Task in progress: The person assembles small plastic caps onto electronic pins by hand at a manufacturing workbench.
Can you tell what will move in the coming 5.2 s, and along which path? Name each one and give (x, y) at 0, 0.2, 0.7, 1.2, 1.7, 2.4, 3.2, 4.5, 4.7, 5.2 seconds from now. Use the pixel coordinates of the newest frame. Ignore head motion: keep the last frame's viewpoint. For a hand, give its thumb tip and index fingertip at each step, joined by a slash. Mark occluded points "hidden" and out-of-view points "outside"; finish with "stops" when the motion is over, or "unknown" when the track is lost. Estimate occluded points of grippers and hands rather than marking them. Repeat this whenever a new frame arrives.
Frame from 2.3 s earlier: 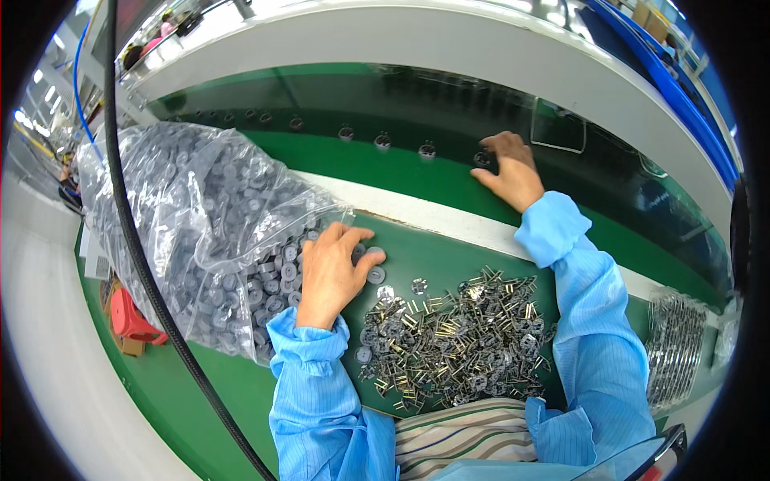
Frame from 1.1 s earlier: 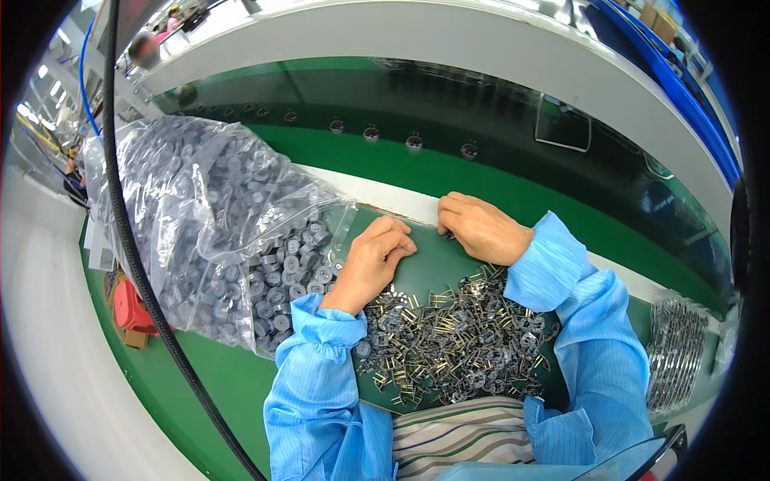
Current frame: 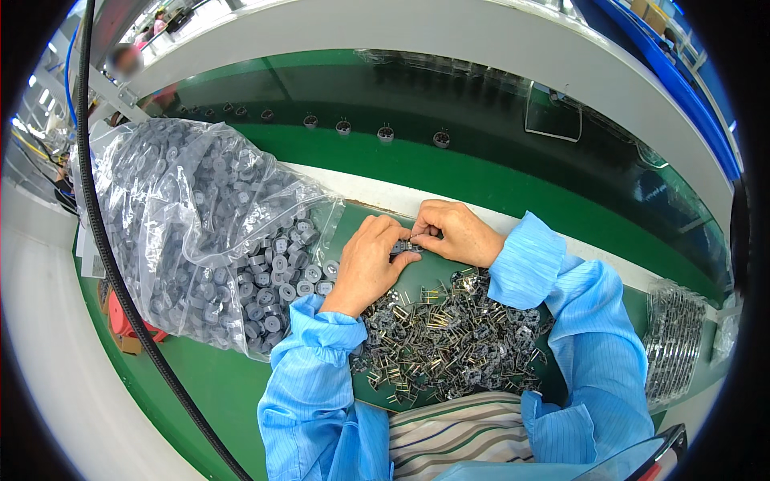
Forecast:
grey plastic cap: (409, 247) (415, 246) (455, 173) (388, 129) stops
grey plastic cap: (397, 249) (399, 247) (400, 246) (399, 244) (398, 242) (393, 236) (411, 246) (456, 167) (463, 153) (463, 153)
metal pin insert: hidden hidden hidden hidden (428, 242) (423, 240) (413, 245) (453, 188) (459, 179) (459, 179)
left hand: (415, 258)/(408, 236) (413, 258)/(406, 235) (404, 262)/(403, 237) (406, 257)/(401, 233) (399, 252)/(396, 237) (398, 249)/(393, 215) (413, 260)/(404, 238) (374, 238)/(379, 228) (392, 245)/(394, 231) (373, 229)/(379, 203)
right hand: (418, 243)/(421, 233) (420, 242)/(422, 231) (452, 187)/(450, 171) (440, 302)/(433, 289) (431, 239)/(446, 237) (431, 248)/(441, 234) (417, 241)/(420, 233) (457, 182)/(460, 168) (434, 275)/(436, 259) (425, 259)/(426, 250)

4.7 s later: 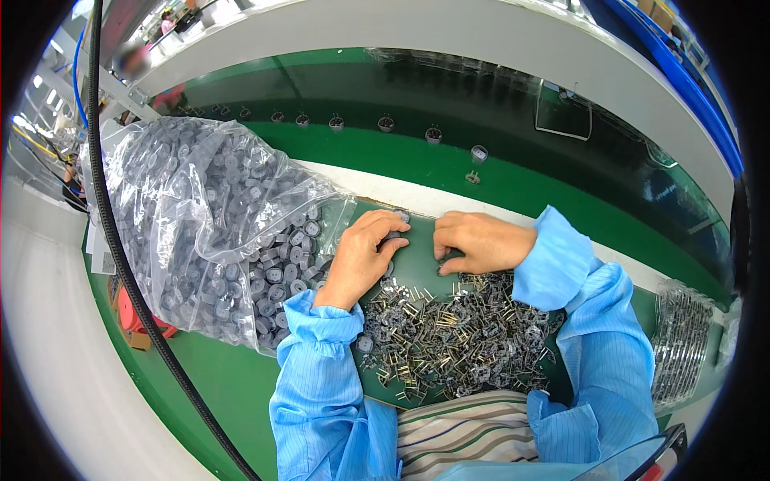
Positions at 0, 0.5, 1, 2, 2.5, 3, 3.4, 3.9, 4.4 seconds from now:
grey plastic cap: (479, 154) (479, 154) (479, 154) hidden hidden hidden hidden (485, 150) (449, 138)
metal pin insert: (473, 178) (473, 178) (470, 169) (454, 168) (443, 198) (427, 238) (426, 239) (485, 148) (449, 135)
left hand: (403, 242)/(405, 228) (384, 225)/(391, 200) (394, 233)/(395, 212) (427, 248)/(435, 232) (432, 257)/(430, 225) (425, 250)/(421, 216) (420, 245)/(419, 212) (384, 229)/(377, 211) (396, 232)/(390, 211)
right hand: (445, 273)/(447, 257) (436, 256)/(437, 247) (473, 174)/(481, 167) (458, 170)/(457, 162) (470, 163)/(468, 154) (432, 235)/(434, 226) (430, 239)/(431, 224) (486, 158)/(488, 145) (418, 271)/(410, 261)

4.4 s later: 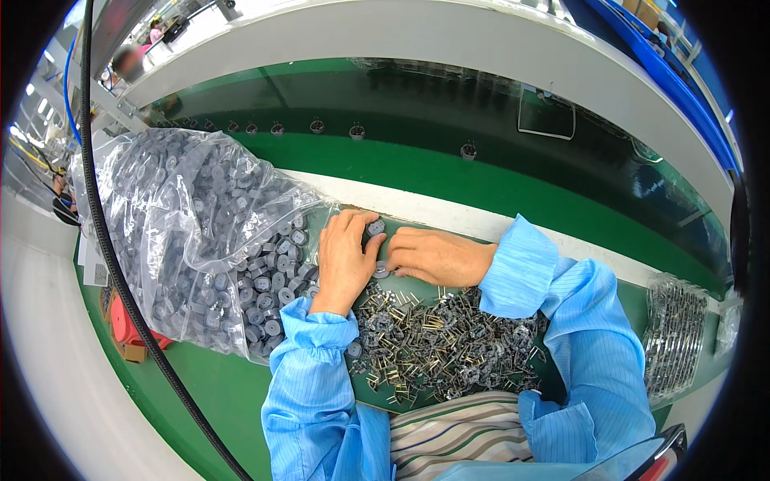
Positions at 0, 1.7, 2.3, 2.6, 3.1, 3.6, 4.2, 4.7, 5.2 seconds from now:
grey plastic cap: (377, 227) (396, 245) (399, 250) (405, 241) (464, 159) (429, 149) stops
left hand: (380, 237)/(374, 217) (405, 255)/(395, 230) (406, 260)/(395, 240) (401, 249)/(391, 228) (325, 231)/(307, 206) (382, 246)/(376, 225) (395, 248)/(407, 235) (402, 250)/(403, 227) (403, 256)/(396, 233)
right hand: (404, 275)/(395, 266) (413, 236)/(416, 229) (410, 243)/(413, 236) (415, 247)/(414, 235) (462, 168)/(465, 154) (527, 260)/(517, 248) (433, 242)/(449, 249) (429, 255)/(427, 240) (412, 236)/(415, 227)

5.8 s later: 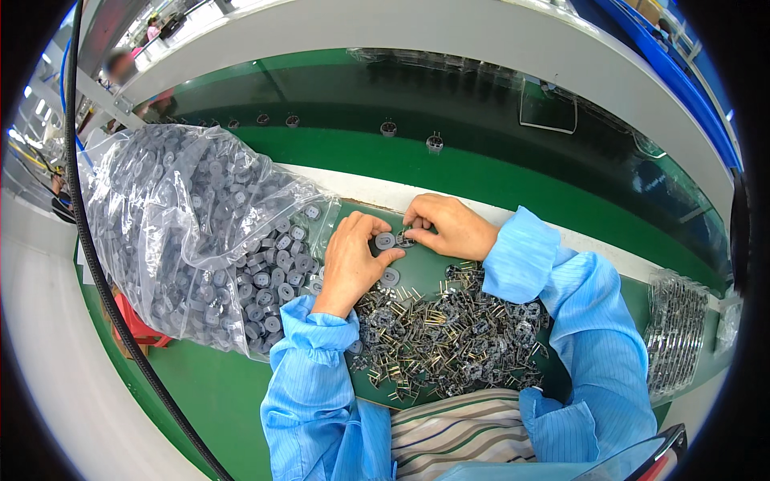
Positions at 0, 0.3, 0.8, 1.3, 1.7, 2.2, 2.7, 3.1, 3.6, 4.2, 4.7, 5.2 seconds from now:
grey plastic cap: (403, 240) (415, 235) (454, 161) (452, 146) stops
grey plastic cap: (385, 240) (395, 240) (393, 242) (395, 241) (391, 248) (392, 241) (401, 242) (402, 242) (461, 155) (414, 148) stops
grey plastic cap: hidden hidden hidden hidden hidden hidden hidden (392, 277) (392, 277) (400, 274) (402, 251) (402, 237)
grey plastic cap: hidden hidden hidden hidden hidden hidden hidden (374, 269) (374, 269) (374, 269) (389, 266) (378, 247)
left hand: (399, 253)/(386, 230) (401, 254)/(393, 234) (397, 249)/(398, 226) (394, 231)/(396, 221) (398, 253)/(404, 236) (403, 257)/(394, 230) (412, 254)/(399, 235) (357, 226)/(350, 209) (339, 231)/(338, 210) (357, 231)/(357, 212) (395, 273)/(396, 247) (394, 242)/(391, 228)
right hand: (412, 239)/(412, 223) (416, 252)/(411, 232) (459, 171)/(455, 159) (447, 284)/(443, 277) (423, 223)/(429, 218) (425, 235)/(425, 226) (411, 236)/(415, 228) (411, 244)/(414, 230) (459, 160)/(465, 146) (413, 290)/(400, 279) (428, 265)/(419, 256) (427, 303)/(423, 297)

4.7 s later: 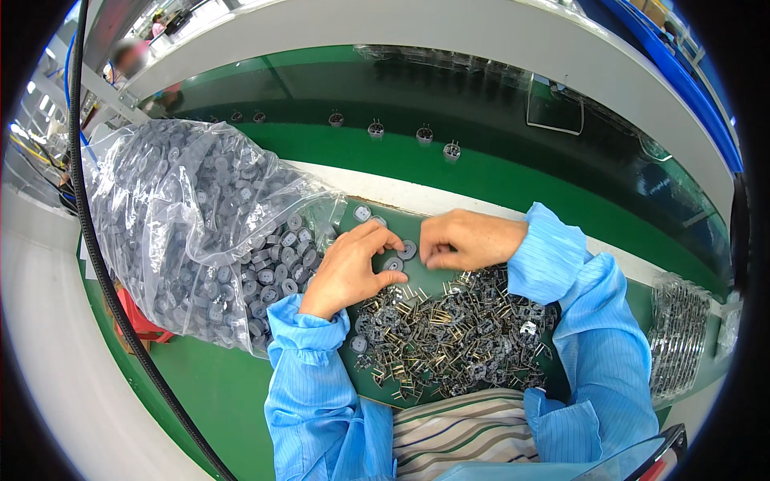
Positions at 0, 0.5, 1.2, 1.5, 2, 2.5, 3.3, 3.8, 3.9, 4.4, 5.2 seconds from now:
grey plastic cap: (407, 250) (407, 236) (398, 238) (403, 237) (411, 235) (412, 238) (417, 238) (467, 156) (469, 152) (432, 142) (432, 142)
grey plastic cap: (393, 265) (383, 245) (382, 238) (390, 240) (394, 238) (397, 242) (398, 243) (397, 242) (393, 240) (397, 237) (410, 244)
left hand: (400, 272)/(401, 246) (398, 241)/(396, 227) (399, 240)/(396, 227) (403, 247)/(402, 227) (407, 248)/(401, 230) (412, 249)/(408, 226) (411, 251)/(400, 233) (410, 249)/(401, 225) (408, 249)/(399, 225) (405, 247)/(397, 225) (417, 257)/(404, 235)
right hand: (433, 264)/(423, 255) (431, 303)/(428, 296) (433, 239)/(437, 230) (429, 234)/(432, 222) (429, 225)/(430, 219) (419, 231)/(422, 224) (421, 250)/(420, 230) (465, 170)/(466, 157) (468, 165)/(475, 150) (436, 261)/(439, 253) (425, 229)/(425, 224)

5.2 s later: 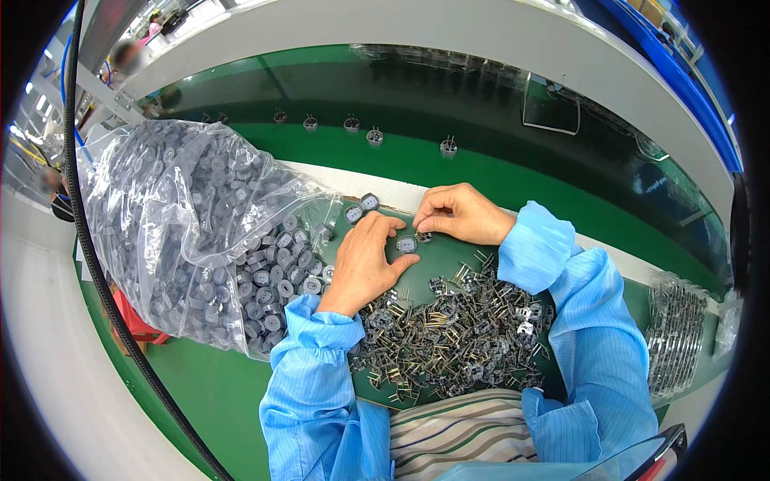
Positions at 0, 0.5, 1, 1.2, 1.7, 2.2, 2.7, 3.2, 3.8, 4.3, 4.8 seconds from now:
grey plastic cap: (449, 148) (449, 148) (449, 148) (449, 148) (449, 148) (449, 148) (409, 138) (391, 136) stops
grey plastic cap: (407, 244) (404, 247) (411, 250) (412, 247) (416, 235) (426, 204) (435, 173) (444, 141) stops
grey plastic cap: (369, 201) (369, 201) (369, 201) (369, 201) (369, 201) (377, 208) (384, 216) (392, 224) (400, 235) stops
grey plastic cap: (354, 214) (354, 214) (354, 214) (354, 214) (354, 214) hidden hidden hidden (384, 242) stops
left hand: (415, 257)/(401, 235) (416, 260)/(403, 239) (419, 264)/(401, 244) (418, 263)/(402, 241) (403, 251)/(392, 230) (388, 239)/(387, 216) (395, 239)/(397, 219) (397, 237)/(394, 215) (405, 248)/(392, 227) stops
right hand: (422, 229)/(422, 224) (414, 243)/(416, 232) (416, 244)/(421, 234) (414, 247)/(418, 235) (422, 242)/(419, 222) (450, 190)/(447, 176) (432, 153)/(412, 141) (448, 199)/(434, 195) (438, 279)/(434, 268) (454, 292)/(447, 274) (444, 233)/(453, 227)

